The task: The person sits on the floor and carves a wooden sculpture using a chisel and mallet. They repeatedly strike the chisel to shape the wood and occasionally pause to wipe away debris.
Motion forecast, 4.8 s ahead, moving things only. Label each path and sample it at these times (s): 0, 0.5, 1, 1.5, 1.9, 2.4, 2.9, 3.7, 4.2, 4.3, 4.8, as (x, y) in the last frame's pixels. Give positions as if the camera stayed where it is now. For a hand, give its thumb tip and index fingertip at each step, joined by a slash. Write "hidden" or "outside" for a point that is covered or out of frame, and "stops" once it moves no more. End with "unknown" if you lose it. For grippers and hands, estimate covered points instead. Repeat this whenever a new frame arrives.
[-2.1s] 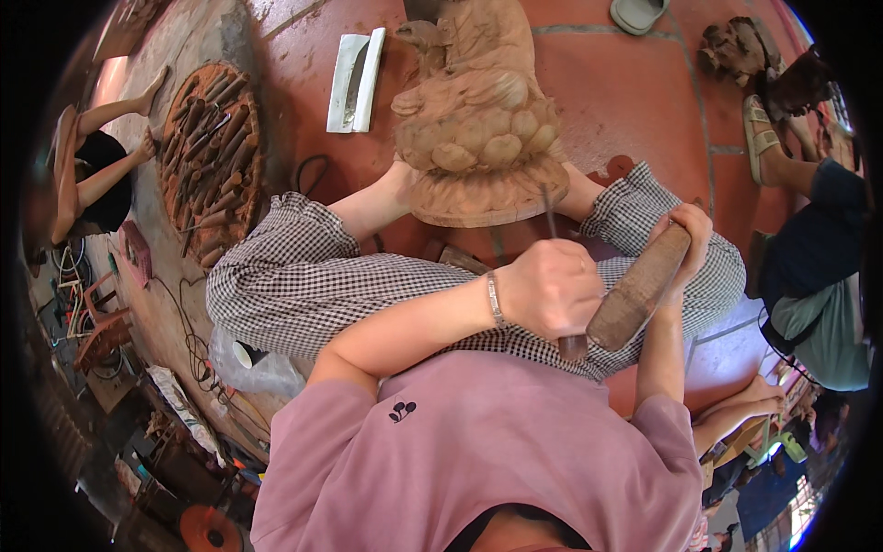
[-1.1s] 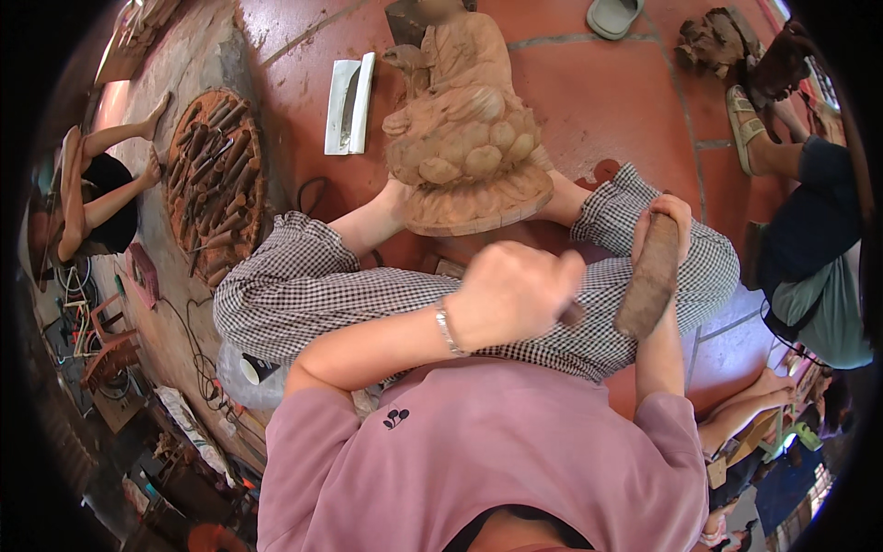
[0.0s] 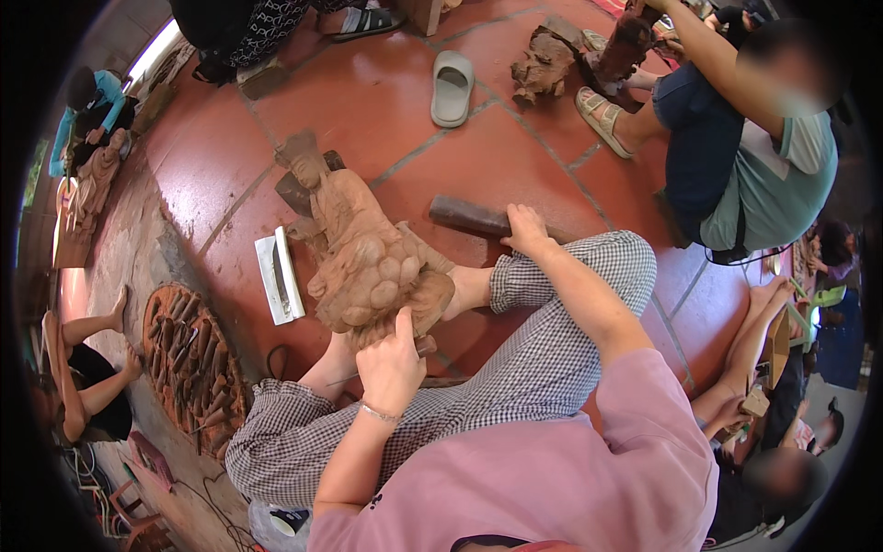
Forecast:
carved wooden Buddha statue: (364, 254) (364, 255) (361, 262) (357, 278) stops
wood-handled chisel: (400, 353) (398, 354) (396, 358) (399, 371) (482, 380) (480, 338) (485, 302) (477, 309) (477, 322) (476, 323) (472, 335)
long wooden block mallet: (494, 224) (493, 225) (493, 225) (493, 225) (492, 220) (500, 200) (603, 194) (592, 249) (598, 250) (580, 273) (573, 284)
left hand: (415, 350)/(406, 315) (417, 347)/(408, 320) (418, 347)/(412, 320) (414, 354)/(400, 333) (505, 370)/(485, 366) (528, 338)/(513, 342) (525, 275)/(517, 282) (514, 288)/(506, 294) (521, 309)/(512, 311) (527, 313)/(512, 316) (524, 332)/(505, 335)
right hand: (504, 241)/(510, 214) (454, 302)/(435, 271) (462, 296)/(439, 270) (464, 296)/(441, 275) (514, 238)/(502, 205) (524, 216)/(528, 191) (560, 216)/(556, 189) (537, 235)/(534, 220) (537, 227)/(544, 217) (538, 222)/(544, 214) (538, 227)/(546, 222)

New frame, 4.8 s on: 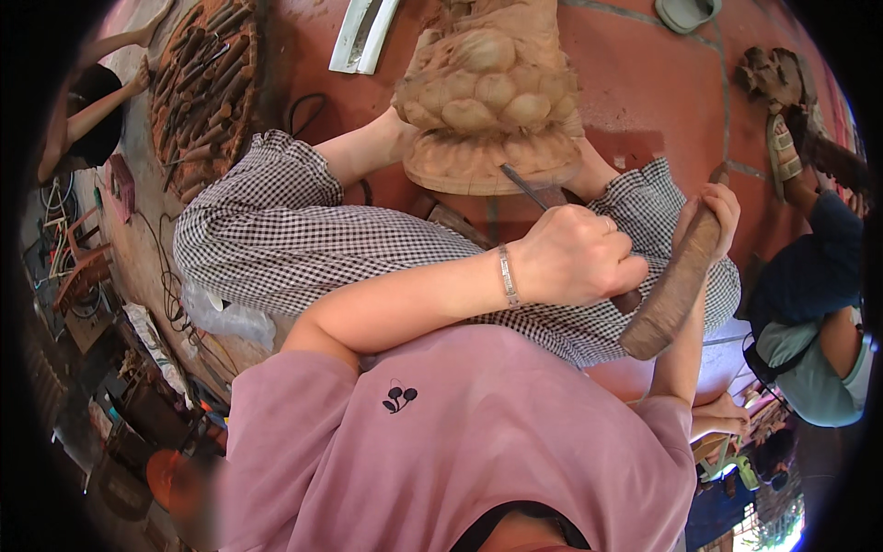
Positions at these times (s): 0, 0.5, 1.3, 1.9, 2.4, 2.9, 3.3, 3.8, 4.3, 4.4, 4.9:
wood-handled chisel: (570, 236) (566, 248) (561, 228) (572, 240) (567, 235) (562, 240) (558, 240) (545, 229) (553, 244) (555, 241) (545, 241)
long wooden block mallet: (679, 273) (673, 283) (672, 270) (704, 284) (675, 276) (664, 285) (687, 295) (684, 296) (680, 291) (690, 290) (698, 292)
left hand: (620, 281)/(606, 270) (602, 304)/(594, 286) (603, 275)/(611, 264) (620, 292)/(616, 277) (615, 279)/(619, 269) (597, 295)/(599, 280) (596, 291)/(590, 281) (581, 289)/(584, 274) (595, 298)/(590, 286) (604, 292)/(598, 279) (583, 297)/(573, 281)
right hand: (694, 194)/(712, 203) (689, 195)/(705, 205) (691, 190)/(706, 197) (684, 197)/(705, 202) (689, 196)/(703, 203) (692, 201)/(710, 215) (690, 203)/(705, 221) (689, 201)/(706, 217) (687, 198)/(705, 210) stops

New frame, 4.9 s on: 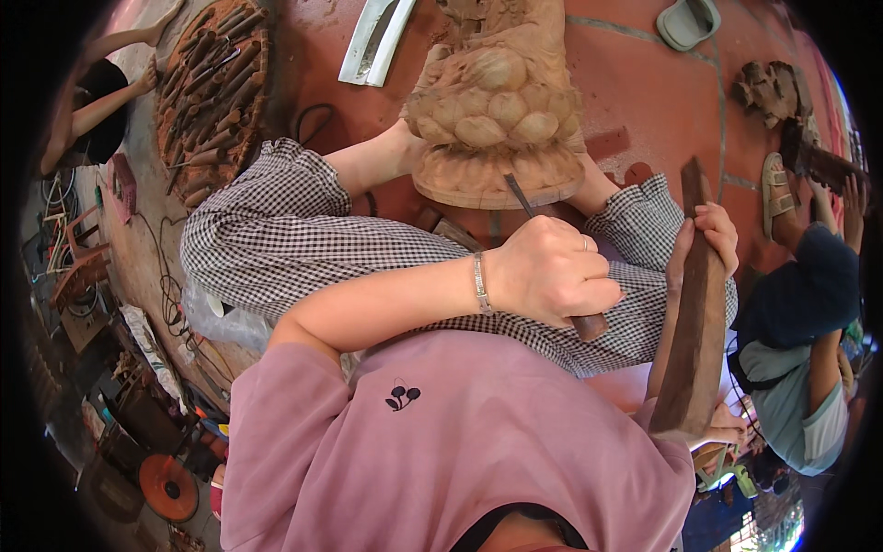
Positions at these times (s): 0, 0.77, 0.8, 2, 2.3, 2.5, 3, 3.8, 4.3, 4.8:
wood-handled chisel: (550, 254) (543, 252) (542, 252) (545, 244) (550, 257) (550, 256) (554, 247) (537, 252) (534, 250) (530, 233)
long wooden block mallet: (695, 304) (686, 311) (688, 307) (664, 297) (698, 315) (692, 319) (688, 339) (676, 354) (668, 361) (653, 354)
left hand: (585, 307)/(577, 292) (584, 309)/(576, 293) (581, 309)/(576, 292) (589, 301)/(571, 290) (589, 311)/(575, 297) (584, 313)/(575, 294) (598, 296)/(585, 284) (585, 301)/(547, 292) (577, 307)/(554, 294) (558, 301)/(547, 283)
right hand: (691, 211)/(707, 224) (690, 215)/(709, 229) (688, 213)/(706, 226) (694, 214)/(707, 222) (688, 221)/(707, 229) (684, 227)/(702, 234) (696, 239)/(713, 251) (682, 248)/(709, 265) (683, 254)/(708, 274) (686, 248)/(698, 264)

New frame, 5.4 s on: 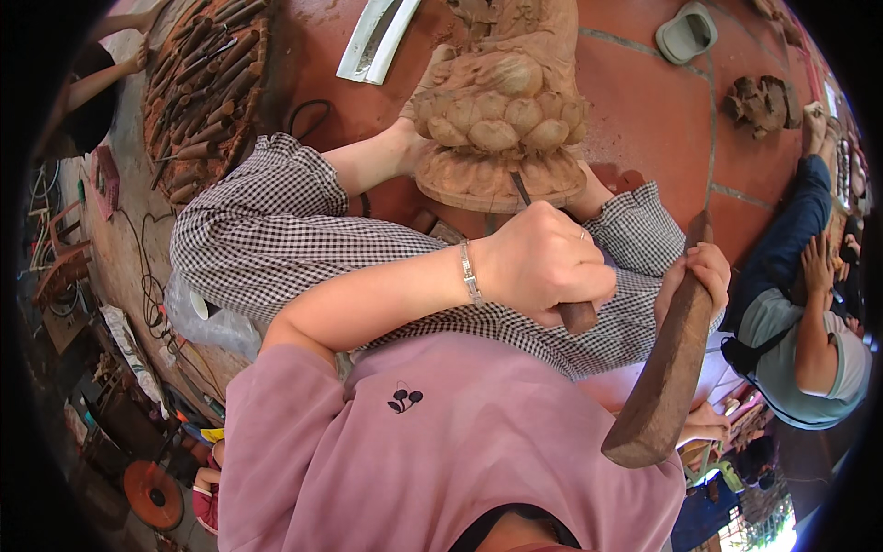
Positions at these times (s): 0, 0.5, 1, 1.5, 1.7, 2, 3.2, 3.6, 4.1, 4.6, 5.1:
wood-handled chisel: (548, 250) (541, 249) (529, 252) (526, 249) (525, 248) (525, 247) (538, 252) (530, 248) (525, 242) (531, 237) (529, 236)
long wooden block mallet: (671, 353) (685, 350) (643, 314) (636, 308) (630, 309) (639, 323) (636, 346) (654, 361) (671, 369) (633, 316) (638, 330)
left hand: (594, 298)/(569, 289) (587, 297)/(558, 290) (569, 304)/(543, 291) (566, 292)/(528, 283) (564, 292)/(526, 282) (564, 288)/(526, 281) (592, 290)/(544, 291) (582, 280)/(534, 280) (575, 271)/(534, 271) stops

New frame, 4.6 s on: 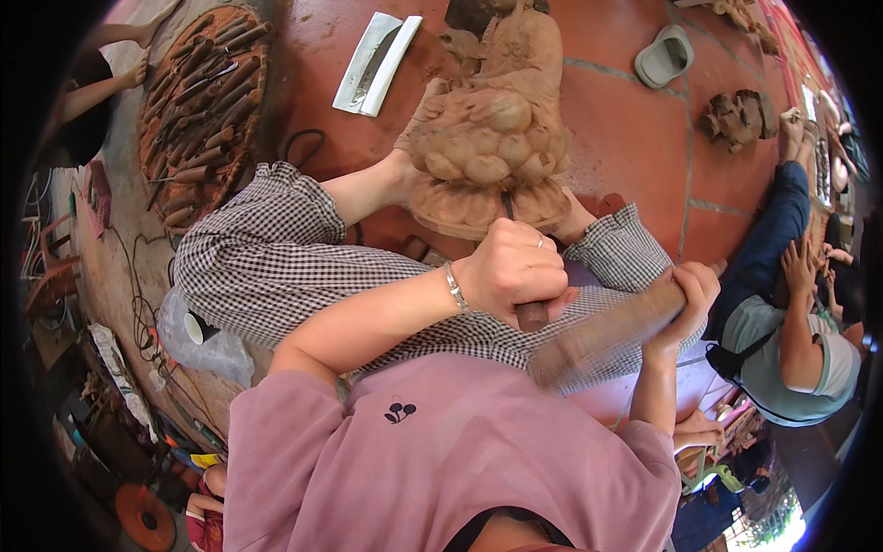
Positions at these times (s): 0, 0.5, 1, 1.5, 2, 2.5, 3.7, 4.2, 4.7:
wood-handled chisel: (520, 262) (519, 261) (529, 278) (537, 262) (530, 261) (523, 266) (518, 296) (443, 250) (450, 254)
long wooden block mallet: (618, 327) (623, 340) (627, 331) (628, 340) (616, 318) (653, 353) (611, 292) (600, 265) (583, 256)
left hand: (561, 287)/(525, 289) (562, 287)/(530, 290) (562, 332)/(549, 317) (573, 297)/(572, 294) (571, 297)/(551, 295) (565, 300)/(537, 296) (548, 340)/(533, 332) (504, 253)/(488, 194) (490, 257)/(503, 209)
right hand: (669, 267)/(679, 279) (659, 265)/(674, 266) (646, 265)/(661, 268) (650, 263)/(668, 265) (661, 268)/(669, 272) (644, 266)/(662, 270) (619, 249)/(635, 239) (611, 242)/(629, 228) (603, 237)/(618, 223)

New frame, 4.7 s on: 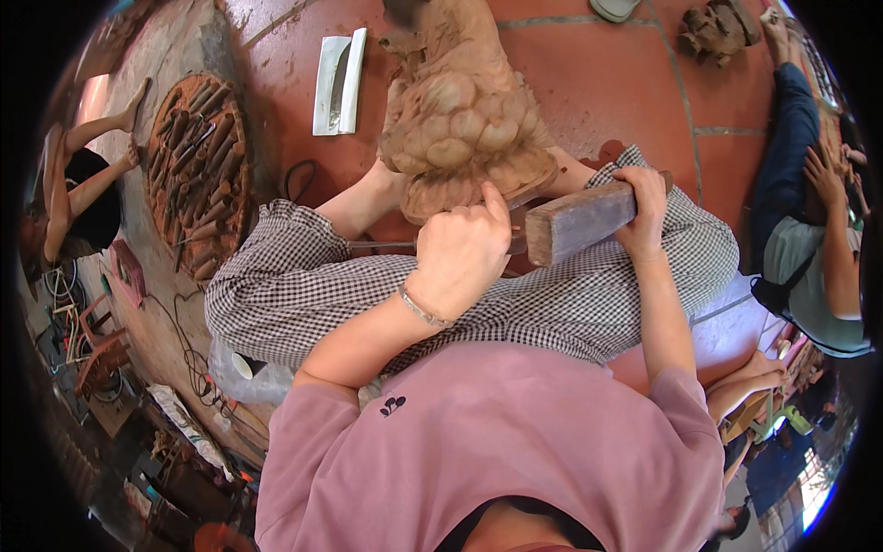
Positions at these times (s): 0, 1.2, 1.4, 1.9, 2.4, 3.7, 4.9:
wood-handled chisel: (448, 244) (514, 306) (417, 243) (421, 243) hidden (439, 245) (443, 247)
long wooden block mallet: (590, 217) (664, 213) (664, 208) (644, 109) (474, 188) (486, 315) (543, 339)
left hand: (489, 238)/(490, 187) (564, 328)/(558, 314) (407, 280)/(408, 246) (433, 250)/(413, 242) (427, 245)/(429, 228) (464, 252)/(460, 248) (456, 252)/(455, 252)
right hand: (608, 192)/(618, 174) (637, 172)/(650, 164) (635, 171)/(649, 162) (616, 176)/(638, 135) (571, 178)/(478, 108) (591, 267)/(472, 227) (582, 363)/(505, 305)

